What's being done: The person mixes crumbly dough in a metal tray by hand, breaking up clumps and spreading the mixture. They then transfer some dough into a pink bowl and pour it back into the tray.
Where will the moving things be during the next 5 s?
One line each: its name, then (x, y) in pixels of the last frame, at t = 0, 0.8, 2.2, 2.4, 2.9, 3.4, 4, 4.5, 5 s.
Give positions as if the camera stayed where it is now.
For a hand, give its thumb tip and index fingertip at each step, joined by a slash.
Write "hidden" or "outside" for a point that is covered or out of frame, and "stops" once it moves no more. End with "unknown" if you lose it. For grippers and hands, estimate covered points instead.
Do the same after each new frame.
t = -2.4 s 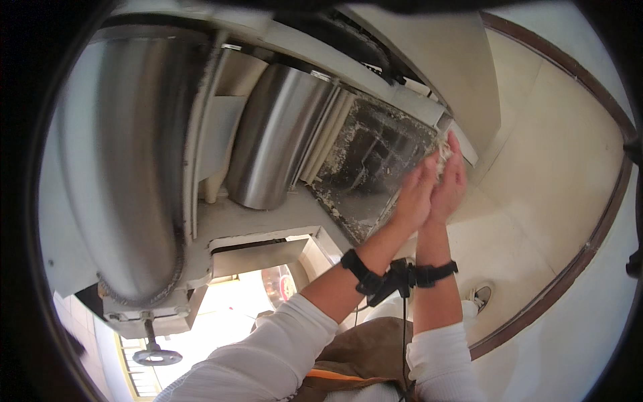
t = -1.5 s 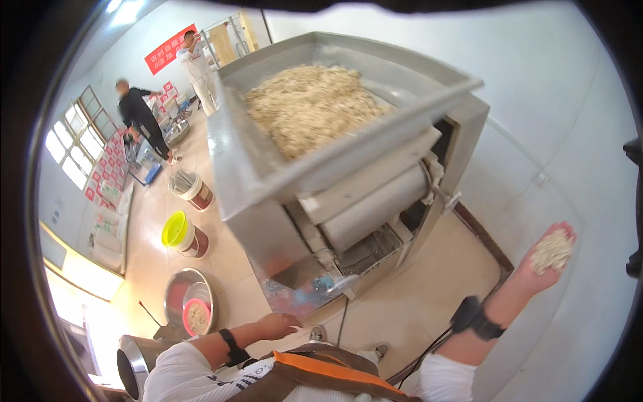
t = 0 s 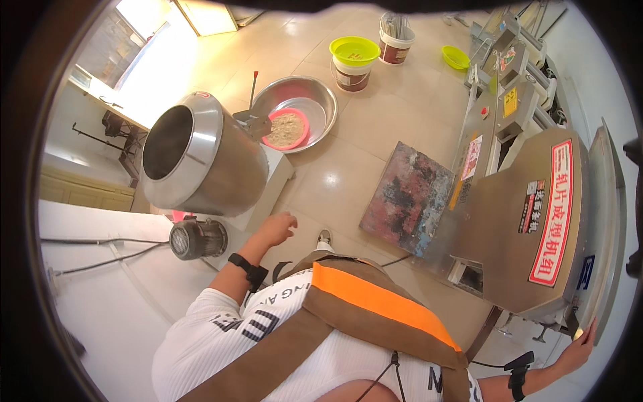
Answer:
pink plastic bowl: (285, 130) (285, 130) (285, 130) (288, 128) (289, 117) (315, 88) (335, 64) (371, 48) (311, 35)
batch of crumbly dough: (284, 130) (284, 130) (284, 130) (288, 128) (289, 118) (315, 89) (335, 66) (370, 50) (314, 35)
left hand: (291, 234)/(293, 228) (190, 134)/(175, 128) (161, 143)/(150, 161) (156, 148)/(146, 164) (165, 147)/(155, 164) (188, 141)/(178, 155) (293, 60)/(301, 65) (333, 28)/(349, 39) (334, 36)/(351, 29)
right hand: (589, 327)/(596, 316) (453, 78)/(451, 75) (316, 130)/(320, 128) (313, 132)/(316, 131) (314, 125)/(313, 126) (354, 103)/(354, 103) (365, 99)/(364, 98) (388, 91)/(405, 90) (363, 77)/(383, 75)

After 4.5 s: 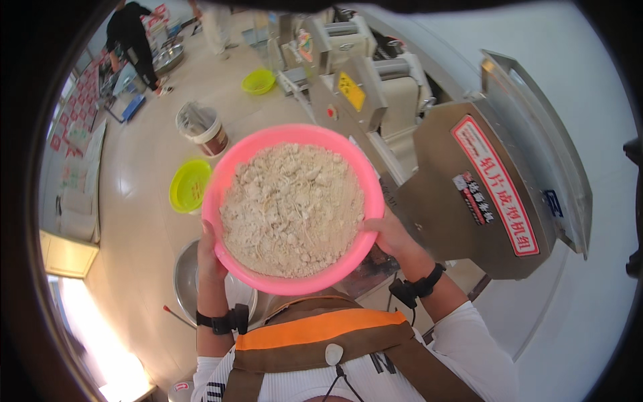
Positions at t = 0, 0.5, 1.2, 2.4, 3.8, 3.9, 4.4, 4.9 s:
pink plastic bowl: (292, 209) (245, 305) (132, 339) (130, 354) (147, 353) (149, 355) (157, 353) (158, 350)
batch of crumbly dough: (291, 210) (244, 303) (133, 339) (136, 357) hidden hidden hidden hidden
left hand: (200, 224)/(223, 206) (206, 223)/(206, 188) (113, 231)/(111, 213) (90, 230)/(93, 229) (105, 200)/(119, 194) (107, 200)/(120, 196) (112, 188)/(124, 190) (113, 176)/(129, 189)
right hand: (360, 225)/(356, 194) (370, 273)/(361, 231) (243, 345)/(246, 321) outside/(109, 360) (156, 299)/(148, 264) (165, 299)/(155, 265) (162, 297)/(155, 260) (224, 293)/(219, 265)

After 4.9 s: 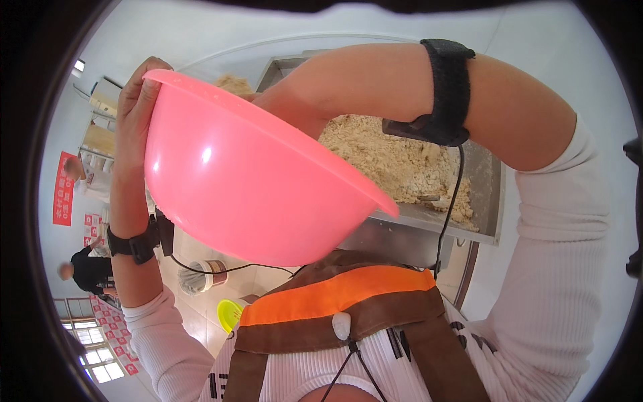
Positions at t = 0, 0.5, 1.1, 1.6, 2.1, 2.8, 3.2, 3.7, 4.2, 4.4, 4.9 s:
pink plastic bowl: (257, 177) (255, 172) (264, 156) (265, 156) (266, 158) (252, 158) (248, 124) (290, 57) (310, 46) (332, 53) (355, 51)
batch of crumbly dough: hidden hidden hidden hidden hidden hidden (307, 120) (345, 73) (320, 80) (331, 87) (365, 125)
left hand: (156, 68)/(167, 89) (156, 64)/(167, 84) (159, 61)/(173, 78) (163, 60)/(177, 78) (164, 63)/(177, 77) (130, 84)/(140, 83) (153, 69)/(159, 54) (254, 151)/(273, 129) (281, 130)/(278, 115) (284, 134)/(265, 98) (292, 120)/(264, 74)
right hand: (301, 148)/(279, 147) (241, 137)/(227, 139) (358, 166)/(335, 159) (312, 181)/(293, 176) (295, 161)/(282, 154) (333, 141)/(339, 136) (351, 118)/(342, 108) (365, 104)/(377, 87) (374, 73)/(387, 29) (370, 49)/(376, 22) (345, 66)/(348, 50)

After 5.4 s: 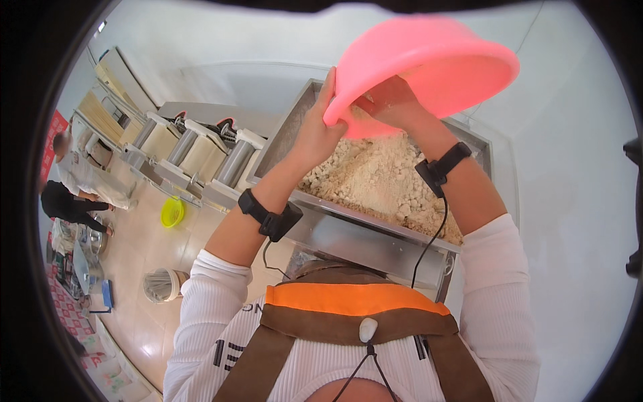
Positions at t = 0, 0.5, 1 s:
pink plastic bowl: (417, 70) (391, 71) (330, 74)
batch of crumbly dough: (380, 176) (380, 176) (344, 170)
left hand: (337, 121)/(331, 69) (318, 115)/(306, 66) (279, 127)/(275, 102)
right hand: (352, 92)/(346, 82) (398, 140)/(388, 119) (345, 186)/(338, 142)

